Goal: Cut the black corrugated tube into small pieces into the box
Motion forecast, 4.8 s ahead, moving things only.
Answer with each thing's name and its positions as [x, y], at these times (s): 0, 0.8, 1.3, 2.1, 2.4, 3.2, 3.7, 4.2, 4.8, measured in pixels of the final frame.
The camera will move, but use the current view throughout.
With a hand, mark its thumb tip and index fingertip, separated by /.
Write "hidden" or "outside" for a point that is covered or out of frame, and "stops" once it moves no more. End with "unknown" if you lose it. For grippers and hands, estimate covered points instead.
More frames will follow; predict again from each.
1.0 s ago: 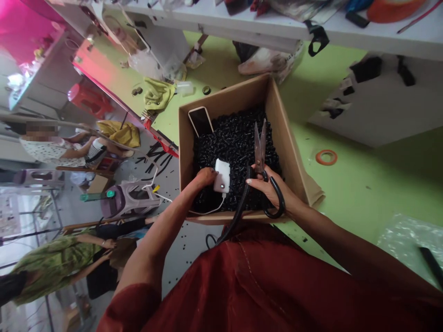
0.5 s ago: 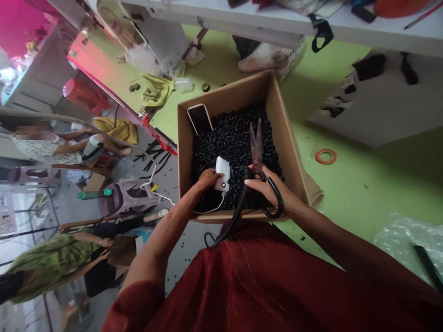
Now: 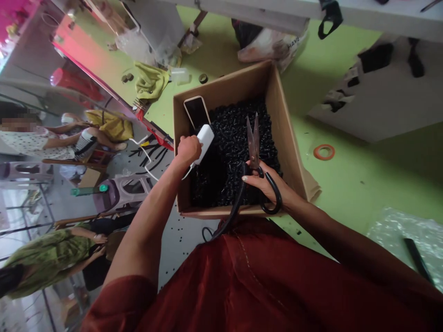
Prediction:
large black-handled scissors: [256, 164] [256, 160] [254, 156] [248, 166] stops
black corrugated tube: [236, 205] [237, 199] [213, 204] [202, 207] [202, 208] [204, 210] [204, 207] [206, 214] [207, 212]
left hand: [202, 145]/[196, 145] [234, 160]/[236, 169] [232, 161]/[233, 150] [228, 158]/[232, 151] [229, 158]/[233, 153] [230, 158]/[233, 162] [226, 160]/[228, 150] [225, 161]/[225, 150] [228, 163]/[229, 151]
right hand: [243, 178]/[244, 166] [243, 173]/[245, 163] [243, 166]/[244, 158] [241, 179]/[242, 170] [241, 177]/[242, 172] [247, 173]/[248, 176] [240, 177]/[243, 175] stops

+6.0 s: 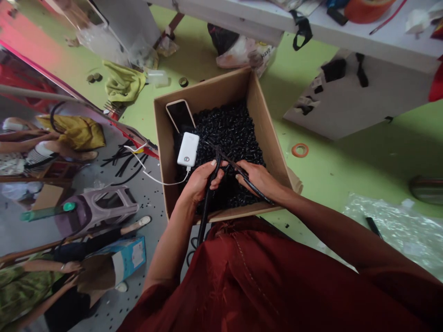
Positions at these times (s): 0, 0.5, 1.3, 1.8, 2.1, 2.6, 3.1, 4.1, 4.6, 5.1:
large black-handled scissors: [235, 166] [236, 167] [237, 169] [240, 166] [244, 158] [247, 161] [253, 175] [242, 168] [242, 173] [241, 180]
black corrugated tube: [206, 207] [207, 206] [207, 208] [207, 208] [207, 209] [216, 232] [218, 241] [207, 206] [181, 194] [186, 174]
left hand: [219, 161]/[227, 164] [221, 162]/[228, 166] [219, 164]/[227, 168] [219, 163]/[226, 166] [212, 160]/[220, 161] [237, 194]/[236, 194] [240, 206]/[245, 206] [212, 211]/[209, 199] [186, 202]/[185, 184] [185, 181]/[190, 178]
right hand: [239, 175]/[236, 172] [243, 176]/[240, 175] [243, 179]/[241, 175] [243, 174]/[242, 171] [246, 166]/[246, 164] [238, 174]/[238, 167] [242, 197]/[238, 178] [230, 189]/[229, 171] [237, 196]/[234, 173] [236, 200]/[234, 179]

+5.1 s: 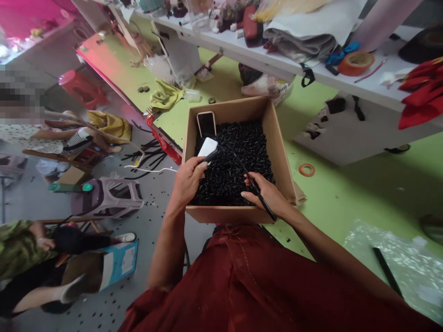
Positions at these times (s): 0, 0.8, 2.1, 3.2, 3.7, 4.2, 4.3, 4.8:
large black-handled scissors: [249, 177] [245, 181] [243, 181] [245, 180] [246, 179] [258, 168] [256, 171] [251, 180]
black corrugated tube: [208, 160] [194, 209] [218, 208] [220, 205] [219, 205] [217, 164] stops
left hand: [206, 164]/[210, 164] [218, 168]/[221, 169] [226, 167]/[228, 167] [231, 168]/[232, 169] [229, 169]/[230, 169] [218, 170]/[218, 166] stops
right hand: [243, 193]/[243, 176] [236, 194]/[236, 178] [234, 189]/[235, 180] [245, 186]/[240, 183] [246, 185]/[240, 182] [252, 176]/[250, 171] [250, 179]/[249, 172] [246, 192]/[244, 178]

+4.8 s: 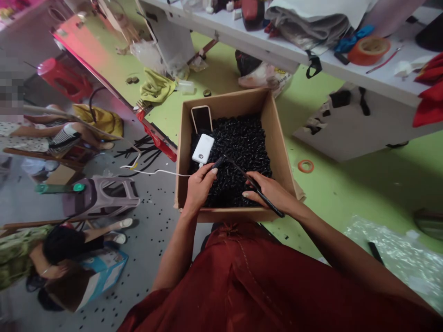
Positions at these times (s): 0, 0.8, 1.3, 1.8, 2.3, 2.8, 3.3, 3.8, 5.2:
large black-handled scissors: [250, 180] [245, 183] [245, 183] [245, 183] [248, 175] [254, 173] [249, 175] [248, 175] [241, 182]
left hand: [216, 170]/[216, 165] [219, 171]/[220, 167] [220, 172]/[222, 169] [221, 172]/[223, 170] [221, 171]/[222, 168] [215, 169]/[220, 167] [214, 168]/[219, 161] [219, 172]/[223, 158] [222, 175]/[222, 164]
right hand: [245, 193]/[243, 178] [238, 193]/[236, 177] [239, 188]/[238, 184] [244, 187]/[241, 187] [245, 182]/[243, 181] [249, 185]/[248, 176] [246, 186]/[244, 177] [244, 186]/[246, 174] [236, 192]/[235, 182]

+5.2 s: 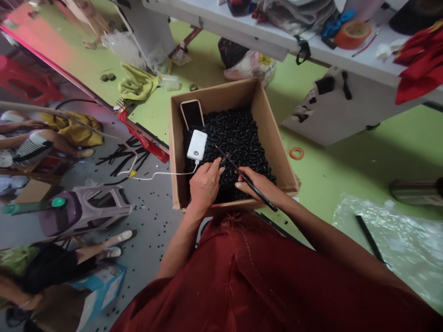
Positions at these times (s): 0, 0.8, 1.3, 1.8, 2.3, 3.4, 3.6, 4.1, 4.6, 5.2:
large black-handled scissors: [241, 174] [242, 175] [241, 174] [240, 170] [245, 162] [245, 157] [246, 162] [245, 167] stops
black corrugated tube: [222, 163] [188, 214] [188, 214] [187, 213] [218, 164] [221, 151] [222, 151] [224, 155] [225, 157] [226, 159]
left hand: [222, 169]/[220, 158] [223, 168]/[220, 160] [222, 168]/[218, 160] [221, 168]/[218, 161] [220, 169]/[220, 161] [217, 162]/[217, 150] [218, 160]/[219, 149] [223, 164]/[222, 154] stops
right hand: [237, 185]/[235, 175] [245, 183]/[239, 180] [244, 182]/[239, 180] [245, 178]/[240, 177] [240, 173]/[239, 166] [239, 167]/[237, 159] [244, 176]/[242, 167] [241, 181]/[239, 169] [242, 181]/[240, 171] [245, 177]/[244, 175]

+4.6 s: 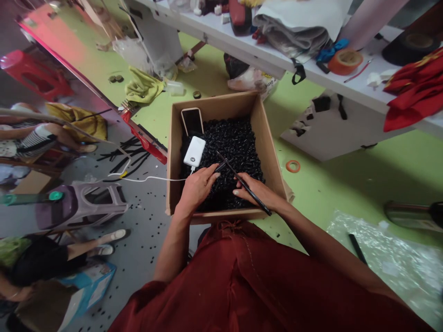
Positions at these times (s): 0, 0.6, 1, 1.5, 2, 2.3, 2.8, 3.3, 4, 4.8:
black corrugated tube: [219, 167] [220, 168] [218, 169] [217, 168] [212, 160] [212, 160] [217, 166] [218, 168] stops
left hand: [218, 175]/[218, 165] [218, 175]/[219, 165] [218, 175]/[217, 167] [217, 174]/[217, 170] [208, 167]/[211, 161] [209, 168]/[212, 162] [215, 172]/[217, 164] [217, 173]/[218, 165] [220, 178]/[218, 167] [218, 178]/[217, 168]
right hand: [234, 192]/[234, 181] [238, 188]/[237, 185] [241, 187]/[238, 185] [240, 184]/[238, 186] [239, 183]/[237, 177] [238, 190]/[236, 181] [234, 191]/[234, 180] [233, 191]/[233, 180] [241, 189]/[236, 185] [243, 189]/[238, 187]

